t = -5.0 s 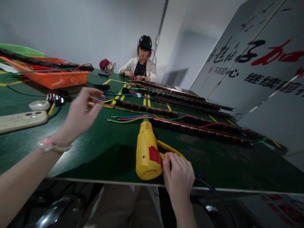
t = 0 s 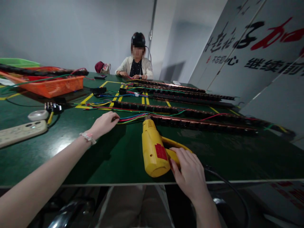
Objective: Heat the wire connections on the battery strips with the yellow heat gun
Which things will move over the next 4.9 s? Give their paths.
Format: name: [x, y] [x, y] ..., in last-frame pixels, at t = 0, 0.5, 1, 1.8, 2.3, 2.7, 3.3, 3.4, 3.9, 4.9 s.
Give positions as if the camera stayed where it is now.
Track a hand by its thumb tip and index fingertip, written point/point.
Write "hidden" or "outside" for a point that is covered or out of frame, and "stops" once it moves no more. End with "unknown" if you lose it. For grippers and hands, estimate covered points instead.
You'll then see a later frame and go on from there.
yellow heat gun: [156, 149] [141, 152] [107, 162] [147, 151] [156, 148] [144, 151] [109, 162] [109, 162] [143, 152] [117, 155]
left hand: [119, 118]/[119, 118] [113, 118]/[110, 124] [111, 115]/[109, 123] [111, 116]/[107, 124] [111, 115]/[107, 123] [111, 114]/[106, 122] [110, 113]/[107, 122] [110, 114]/[107, 122] [112, 116]/[108, 124] [118, 122]/[120, 120]
right hand: [171, 158]/[170, 151] [155, 160]/[158, 156] [122, 166]/[130, 160] [162, 154]/[163, 152] [179, 153]/[178, 153] [167, 156]/[167, 160] [132, 176]/[133, 159] [133, 176]/[135, 159] [160, 169]/[165, 155] [136, 172]/[142, 156]

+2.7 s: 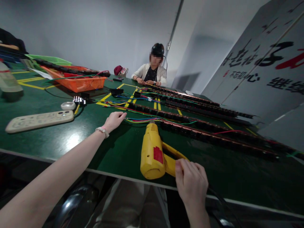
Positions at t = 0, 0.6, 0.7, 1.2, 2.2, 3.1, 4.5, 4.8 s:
yellow heat gun: [153, 153] [122, 156] [123, 156] [152, 153] [130, 152] [151, 150] [126, 153] [139, 152]
left hand: [126, 113]/[121, 120] [126, 113]/[122, 120] [126, 114]/[121, 121] [127, 115]/[122, 122] [131, 122]/[133, 120] [131, 117]/[131, 118] stops
right hand: [177, 161]/[176, 166] [141, 174]/[144, 158] [142, 174]/[146, 159] [168, 173]/[174, 160] [146, 170]/[152, 157] [165, 171]/[172, 158] [143, 172]/[150, 159] [155, 170]/[161, 158]

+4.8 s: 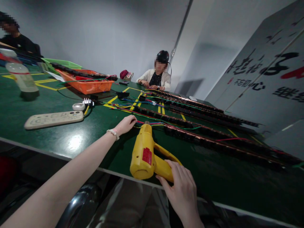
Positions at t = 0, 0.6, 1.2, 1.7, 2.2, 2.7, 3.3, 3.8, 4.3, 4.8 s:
yellow heat gun: [144, 154] [156, 152] [134, 151] [134, 152] [154, 148] [141, 150] [134, 149] [152, 145] [151, 145] [142, 149]
bundle of colored battery strip wires: [150, 124] [148, 125] [152, 124] [150, 125] [148, 125] [146, 123] [150, 124] [146, 125] [144, 126] [143, 125]
right hand: [159, 173]/[166, 161] [169, 173]/[177, 163] [146, 172]/[156, 160] [148, 172]/[156, 160] [166, 168]/[174, 158] [153, 170]/[162, 159] [147, 168]/[154, 157] [163, 163]/[171, 155] [157, 162]/[166, 155] [148, 168]/[158, 161]

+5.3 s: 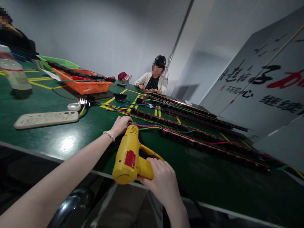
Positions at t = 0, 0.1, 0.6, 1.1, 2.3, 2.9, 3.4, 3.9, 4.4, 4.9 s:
yellow heat gun: [128, 157] [132, 157] [151, 154] [152, 154] [140, 155] [150, 152] [132, 154] [130, 157] [146, 153] [149, 151]
right hand: [136, 177]/[146, 163] [141, 176]/[149, 162] [159, 172]/[166, 161] [161, 172]/[166, 161] [149, 174]/[156, 161] [157, 169]/[165, 160] [140, 174]/[149, 162] [138, 175]/[147, 163] [155, 169]/[161, 161] [156, 169]/[164, 160]

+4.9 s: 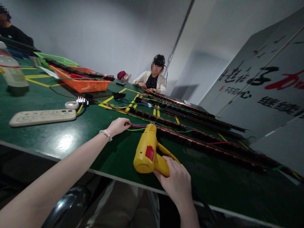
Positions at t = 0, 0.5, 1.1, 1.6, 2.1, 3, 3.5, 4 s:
yellow heat gun: [147, 151] [126, 152] [128, 152] [149, 151] [146, 151] [119, 147] [136, 149] [149, 148]
left hand: [130, 126]/[130, 126] [128, 125]/[129, 125] [128, 125]/[129, 125] [129, 126]/[129, 126] [125, 123]/[124, 123] [128, 119]/[126, 119] stops
right hand: [154, 168]/[162, 160] [133, 171]/[142, 161] [135, 171]/[145, 160] [157, 168]/[163, 158] [154, 167]/[161, 159] [125, 168]/[136, 154] [143, 167]/[151, 156] [157, 166]/[164, 158]

